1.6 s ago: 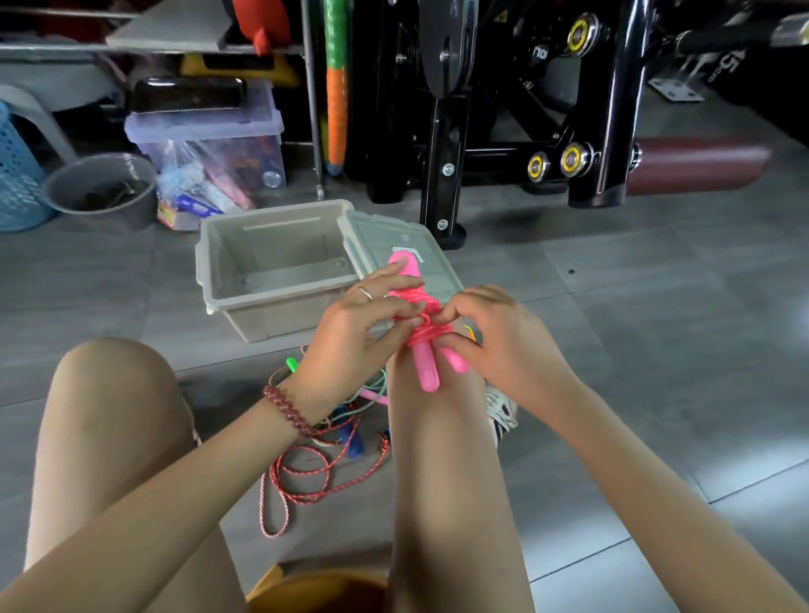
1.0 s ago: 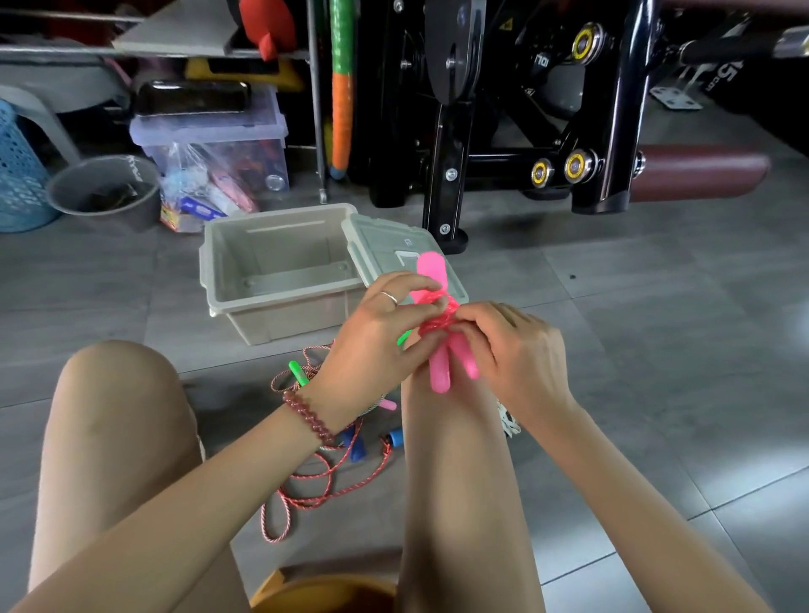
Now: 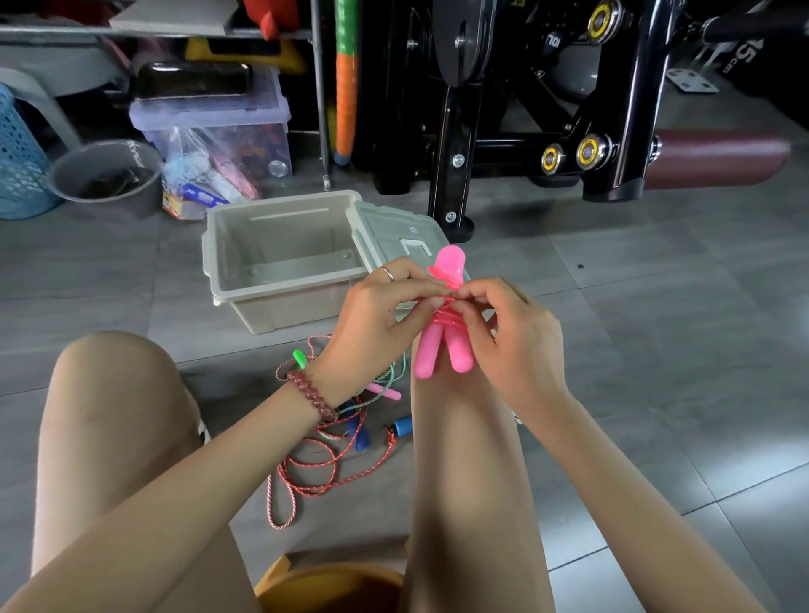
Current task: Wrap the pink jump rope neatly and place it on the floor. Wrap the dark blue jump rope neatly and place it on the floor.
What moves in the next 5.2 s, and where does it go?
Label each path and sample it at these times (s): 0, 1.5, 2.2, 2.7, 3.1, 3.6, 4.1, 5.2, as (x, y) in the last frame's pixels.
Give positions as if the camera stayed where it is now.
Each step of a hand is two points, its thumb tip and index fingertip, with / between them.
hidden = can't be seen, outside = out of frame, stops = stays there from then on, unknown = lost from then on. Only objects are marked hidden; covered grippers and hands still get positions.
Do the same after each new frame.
pink jump rope: (445, 311) (453, 321) (468, 309) (393, 296) (356, 275) (484, 298) (494, 346) (487, 334)
jump rope with dark blue handles and red cord: (373, 440) (373, 440) (373, 440) (373, 440) (373, 440) (373, 440) (373, 440) (387, 333)
left hand: (436, 295)/(450, 286) (453, 313)/(468, 306) (475, 328)/(497, 293) (385, 283)/(407, 264) (352, 262)/(362, 244) (442, 303)/(456, 278) (429, 331)/(445, 334) (351, 369)/(356, 381)
right hand: (461, 294)/(460, 291) (461, 325)/(467, 332) (474, 314)/(491, 336) (410, 270)/(414, 309) (366, 272)/(378, 281) (479, 315)/(493, 308) (492, 358)/(496, 350) (369, 306)/(373, 292)

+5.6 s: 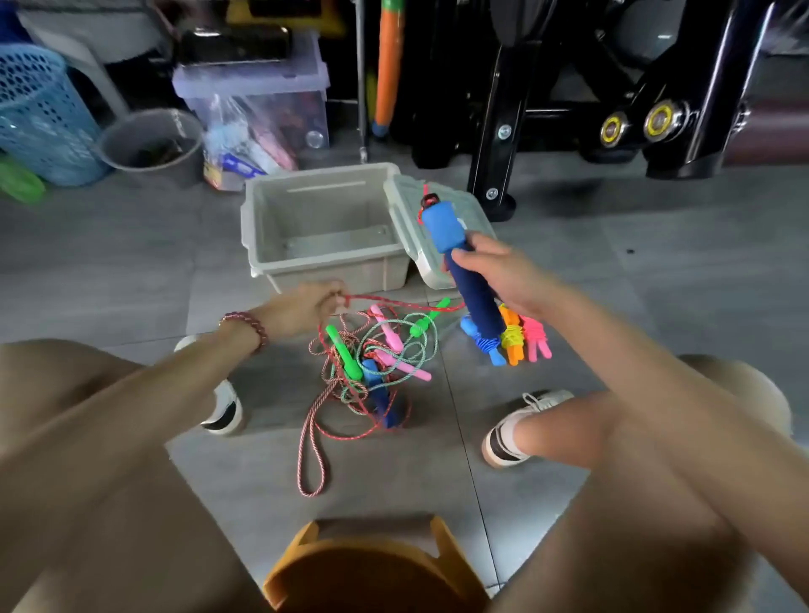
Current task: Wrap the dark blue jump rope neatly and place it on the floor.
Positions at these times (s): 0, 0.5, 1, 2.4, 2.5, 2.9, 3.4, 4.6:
jump rope with dark blue handles and red cord: (461, 263) (400, 276) (462, 227) (475, 214) (465, 224) (404, 282) (444, 253) (449, 239)
left hand: (332, 307)/(335, 313) (366, 258)/(366, 221) (379, 310)/(381, 332) (342, 327)/(355, 337) (342, 303)/(351, 303) (385, 283)/(379, 250) (342, 357)/(343, 372) (361, 304)/(369, 308)
right hand: (451, 255)/(442, 254) (387, 280)/(376, 270) (440, 224)/(440, 212) (453, 220)/(453, 230) (445, 230)/(445, 232) (389, 302)/(392, 295) (422, 261)/(422, 260) (424, 248)/(432, 242)

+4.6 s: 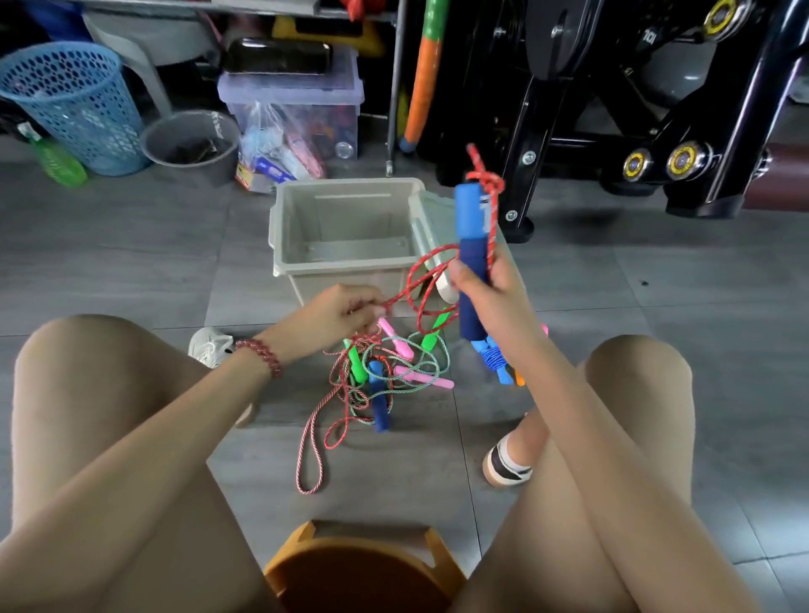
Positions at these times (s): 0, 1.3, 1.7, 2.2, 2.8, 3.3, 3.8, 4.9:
jump rope with dark blue handles and red cord: (470, 255) (530, 247) (471, 263) (508, 245) (423, 279) (508, 233) (454, 283) (450, 276)
left hand: (382, 310)/(390, 314) (357, 317)/(348, 322) (385, 287)/(387, 303) (391, 308)/(379, 325) (390, 283)/(386, 305) (361, 350)/(357, 363) (387, 286)/(402, 287) (380, 302)/(364, 279)
right hand: (450, 262)/(458, 258) (513, 246)/(523, 238) (458, 282)/(465, 263) (487, 248)/(500, 240) (412, 298)/(408, 262) (488, 239)/(499, 238) (449, 298)/(450, 269) (461, 286)/(478, 269)

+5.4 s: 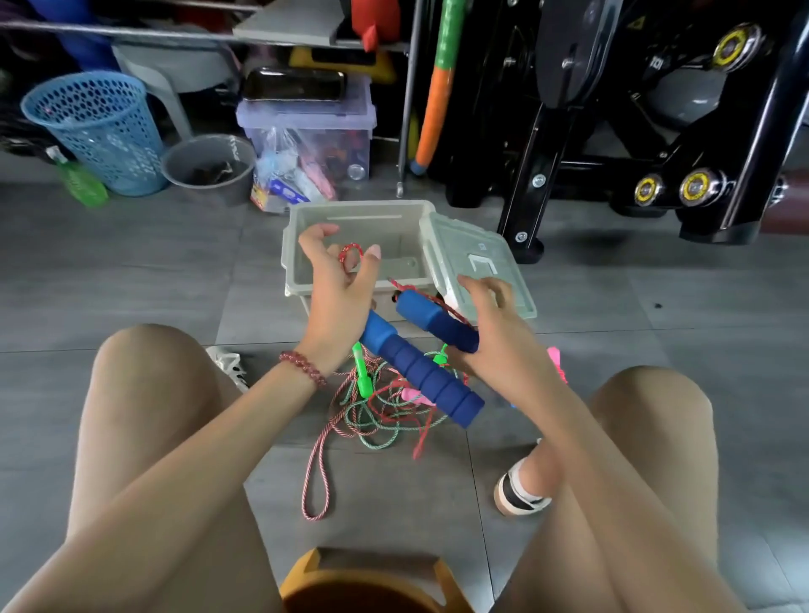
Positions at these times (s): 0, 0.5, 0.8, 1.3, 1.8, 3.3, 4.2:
jump rope with dark blue handles and red cord: (423, 344) (398, 363) (416, 331) (412, 348) (406, 334) (415, 377) (472, 286)
left hand: (370, 247)/(347, 234) (346, 242)/(340, 228) (372, 248)/(366, 229) (394, 282)/(408, 252) (376, 266)/(396, 268) (398, 347)/(403, 344) (401, 296)/(408, 284)
right hand: (450, 345)/(457, 282) (392, 397)/(383, 347) (412, 365)/(404, 304) (414, 382)/(407, 315) (414, 367)/(406, 285) (453, 385)/(401, 346) (477, 340)/(502, 253)

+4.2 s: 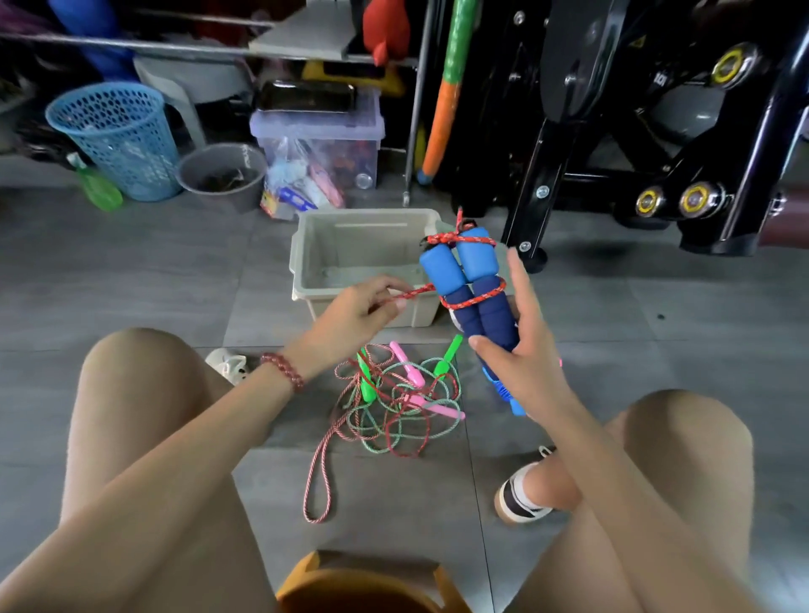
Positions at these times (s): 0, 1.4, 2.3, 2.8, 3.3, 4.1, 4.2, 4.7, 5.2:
jump rope with dark blue handles and red cord: (473, 291) (431, 326) (492, 287) (494, 283) (431, 358) (476, 304) (530, 272) (536, 283) (519, 274)
left hand: (404, 299)/(411, 288) (419, 324)/(438, 305) (410, 319)/(384, 324) (404, 311)/(412, 339) (430, 328)/(386, 325) (396, 314)/(374, 319) (396, 309)/(383, 310) (402, 307)/(363, 312) (389, 283)/(395, 307)
right hand: (478, 342)/(502, 259) (442, 373)/(437, 303) (487, 320)/(514, 291) (510, 327)/(513, 291) (465, 372)/(437, 339) (489, 357)/(486, 277) (519, 321)/(529, 263) (522, 316)/(554, 298) (526, 316)/(544, 291)

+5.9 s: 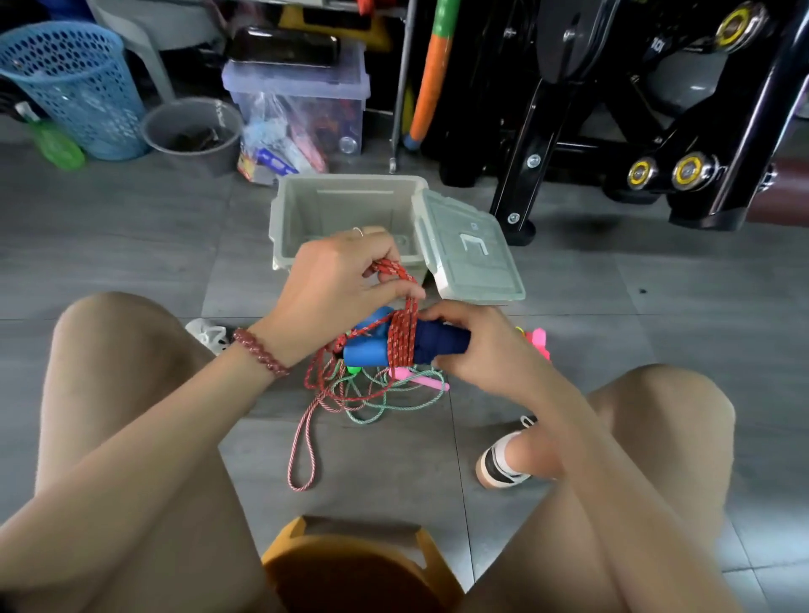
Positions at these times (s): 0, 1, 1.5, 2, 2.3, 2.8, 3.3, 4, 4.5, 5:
jump rope with dark blue handles and red cord: (404, 339) (550, 253) (544, 241) (538, 231) (539, 234) (535, 235) (498, 244) (454, 216) (459, 224) (483, 237)
left hand: (427, 289)/(387, 277) (389, 297)/(393, 284) (367, 253)/(372, 265) (368, 270)/(352, 284) (352, 313)/(328, 307) (282, 357)/(288, 355) (232, 376)/(247, 366) (411, 300)/(416, 300) (430, 306)/(429, 311) (403, 258)/(390, 291)
right hand: (440, 357)/(413, 326) (546, 289)/(552, 252) (537, 280)/(565, 233) (534, 270)/(562, 223) (533, 272)/(554, 232) (539, 270)/(560, 235) (495, 272)/(519, 242) (453, 243)/(441, 234) (468, 250)/(457, 243) (493, 267)/(519, 249)

